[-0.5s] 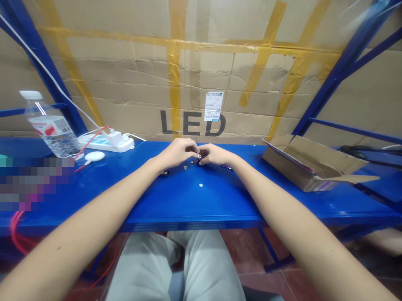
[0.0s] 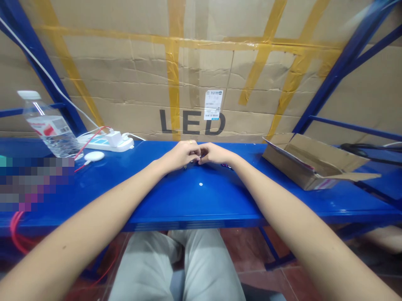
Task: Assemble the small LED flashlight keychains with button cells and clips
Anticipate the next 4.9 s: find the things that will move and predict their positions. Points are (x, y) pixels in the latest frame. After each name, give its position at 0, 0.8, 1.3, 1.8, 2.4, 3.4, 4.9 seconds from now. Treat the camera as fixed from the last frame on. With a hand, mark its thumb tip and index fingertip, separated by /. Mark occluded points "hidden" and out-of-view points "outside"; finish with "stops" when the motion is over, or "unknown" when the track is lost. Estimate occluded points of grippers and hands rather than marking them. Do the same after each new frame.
purple mini flashlight: (199, 157) (199, 157) (198, 156) (198, 156) (199, 156) (184, 140) (192, 147)
small flashlight end cap: (185, 167) (185, 167) (185, 167) (185, 167) (185, 167) (185, 167) (198, 148)
left hand: (198, 157)/(199, 159) (197, 158)/(202, 160) (192, 161)/(195, 164) (190, 160)/(191, 161) (198, 155)/(201, 156) (184, 136)/(184, 133) (193, 146)/(193, 152)
right hand: (200, 164)/(195, 159) (201, 163)/(195, 158) (201, 163)/(199, 158) (201, 163)/(198, 158) (201, 163)/(197, 158) (190, 160)/(192, 158) (199, 149)/(199, 155)

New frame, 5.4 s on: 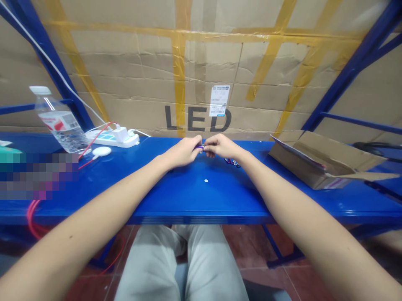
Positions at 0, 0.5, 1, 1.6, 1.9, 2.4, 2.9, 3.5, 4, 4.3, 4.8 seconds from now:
metal keychain clip: hidden hidden hidden hidden hidden hidden hidden (227, 159) (207, 149) (205, 148) (204, 148)
right hand: (203, 149)/(207, 154) (202, 149)/(208, 153) (204, 150)/(209, 154) (206, 150)/(209, 154) (207, 151)/(210, 154) (207, 151)/(211, 153) (207, 148)/(209, 152) (225, 162)/(228, 157) (209, 150)/(211, 151) (205, 147)/(208, 147) (204, 148)/(206, 148)

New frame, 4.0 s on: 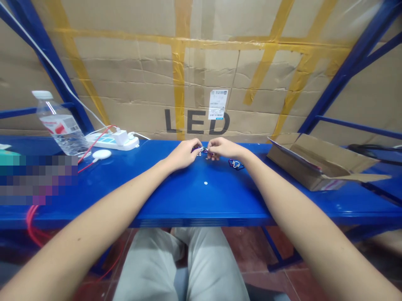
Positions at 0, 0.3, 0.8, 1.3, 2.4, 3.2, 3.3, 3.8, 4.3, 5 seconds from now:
left hand: (201, 149)/(203, 149) (200, 149)/(202, 149) (200, 151)/(203, 152) (199, 153)/(202, 153) (196, 156)/(198, 156) (202, 143)/(203, 145) (198, 131)/(204, 140) (182, 120)/(200, 132) (184, 121)/(201, 133) (180, 121)/(201, 133)
right hand: (208, 153)/(210, 153) (205, 149)/(207, 150) (204, 151)/(206, 151) (203, 150)/(205, 151) (202, 152)/(203, 153) (198, 152)/(201, 155) (198, 149)/(204, 154) stops

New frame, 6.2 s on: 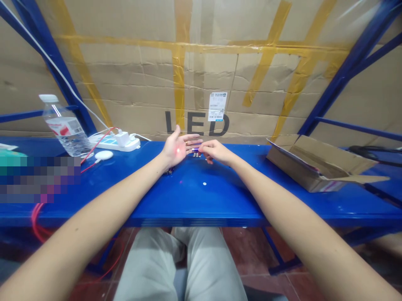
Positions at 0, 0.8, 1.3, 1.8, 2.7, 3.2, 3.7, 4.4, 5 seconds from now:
purple mini flashlight: hidden hidden (172, 166) (172, 166) (172, 166) (172, 166) (172, 166) (172, 166) (207, 159)
left hand: (178, 123)/(201, 134) (196, 135)/(199, 140) (196, 148)/(194, 145) (192, 146)/(192, 145) (194, 143)/(199, 147) (196, 144)/(201, 148) (175, 152)/(179, 153) (175, 158)/(178, 159) (194, 164)/(195, 163)
right hand: (198, 150)/(201, 155) (199, 148)/(204, 154) (207, 148)/(207, 143) (212, 145)/(210, 146) (209, 147)/(206, 148) (212, 147)/(205, 148) (210, 150)/(204, 152) (175, 173)/(178, 172) (210, 167)/(207, 163)

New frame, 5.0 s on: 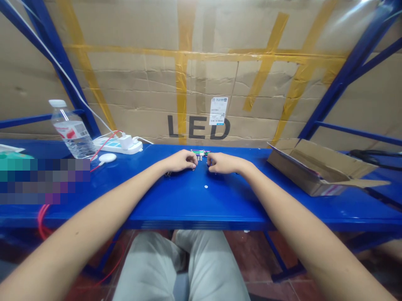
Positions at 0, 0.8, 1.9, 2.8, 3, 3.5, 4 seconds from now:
purple mini flashlight: (209, 162) (211, 162) (209, 163) (207, 170) (207, 169) (212, 162) (210, 160)
left hand: (196, 167)/(197, 166) (176, 168)/(175, 165) (189, 162)/(184, 164) (193, 158)/(200, 160) (194, 160)/(203, 163) (191, 163)/(202, 165) (194, 161)/(197, 162)
right hand: (212, 170)/(209, 166) (213, 170)/(211, 165) (212, 172)/(210, 167) (213, 157)/(213, 161) (203, 167)/(208, 167) (213, 168)/(215, 168) (211, 161)/(211, 158)

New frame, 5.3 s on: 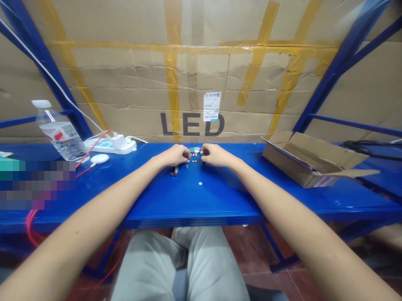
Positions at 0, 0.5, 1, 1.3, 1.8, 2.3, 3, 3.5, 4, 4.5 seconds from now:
purple mini flashlight: (203, 155) (202, 155) (200, 153) (200, 152) (200, 151) (201, 150) (200, 148) (199, 147) (200, 147) (201, 145)
stack of silver button cells: (189, 156) (188, 156) (196, 151) (197, 151) hidden hidden hidden hidden hidden hidden
left hand: (187, 161)/(190, 162) (185, 161)/(188, 162) (193, 152)/(197, 152) (196, 152)/(200, 151) (197, 152)/(200, 151) (196, 153)/(199, 151) (197, 154)/(198, 152) (197, 153)/(196, 152) (196, 151)/(197, 151) (196, 150)/(196, 150)
right hand: (204, 158)/(204, 156) (205, 159)/(203, 156) (203, 156)/(200, 158) (201, 155)/(196, 156) (199, 154)/(196, 154) (202, 153)/(197, 151) (204, 148)/(196, 149) (204, 148)/(198, 148) (202, 148)/(199, 148) (204, 147)/(200, 145)

